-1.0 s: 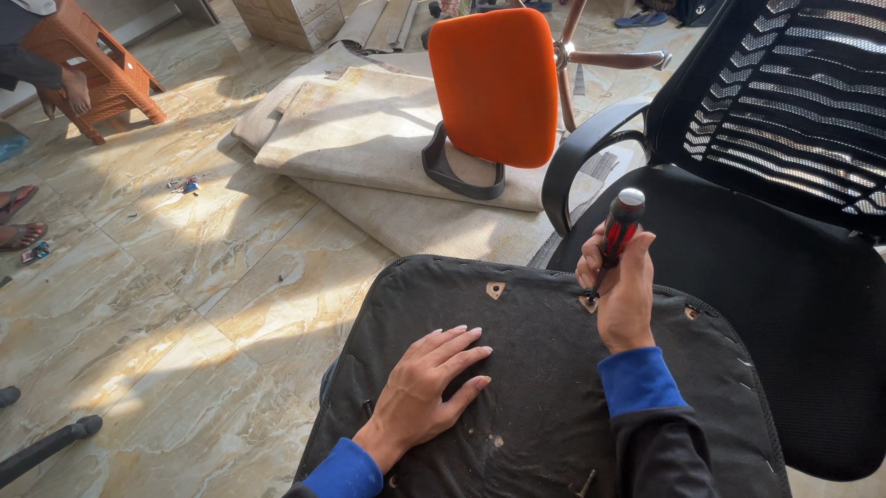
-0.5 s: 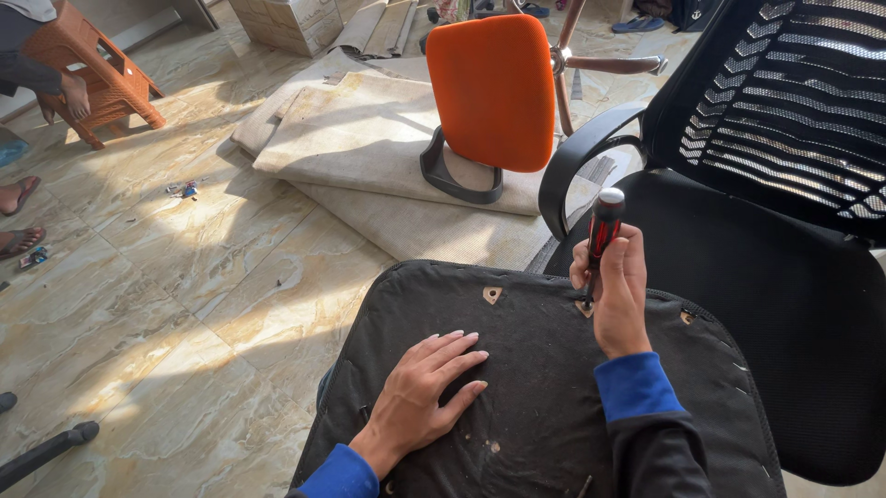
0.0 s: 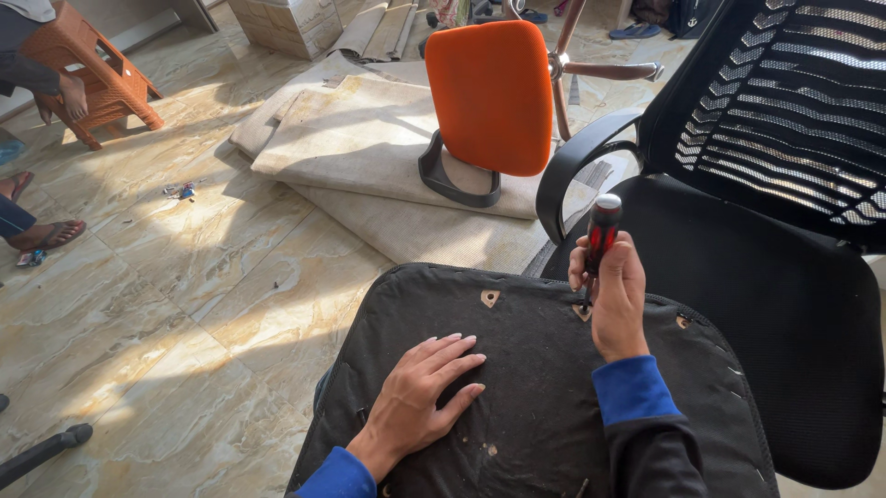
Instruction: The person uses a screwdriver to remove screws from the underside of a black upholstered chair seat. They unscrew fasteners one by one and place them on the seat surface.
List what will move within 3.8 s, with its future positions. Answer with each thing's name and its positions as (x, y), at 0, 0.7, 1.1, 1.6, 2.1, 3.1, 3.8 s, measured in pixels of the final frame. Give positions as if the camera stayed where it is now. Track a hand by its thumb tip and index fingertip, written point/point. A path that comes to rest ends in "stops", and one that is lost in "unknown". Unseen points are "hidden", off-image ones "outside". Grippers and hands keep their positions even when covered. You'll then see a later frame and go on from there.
red and black screwdriver: (599, 241) (614, 236) (602, 240) (588, 253) (603, 239) (615, 241) (618, 237)
left hand: (481, 390)/(480, 357) (496, 413)/(475, 326) (497, 417)/(488, 342) (510, 411)/(500, 342) (515, 403)/(506, 341) (516, 397)/(505, 341) (512, 393)/(503, 339)
right hand: (631, 248)/(585, 249) (638, 249)/(603, 246) (621, 247)/(591, 244) (626, 248)/(571, 255) (621, 246)/(595, 241) (641, 246)/(604, 245) (641, 246)/(603, 243)

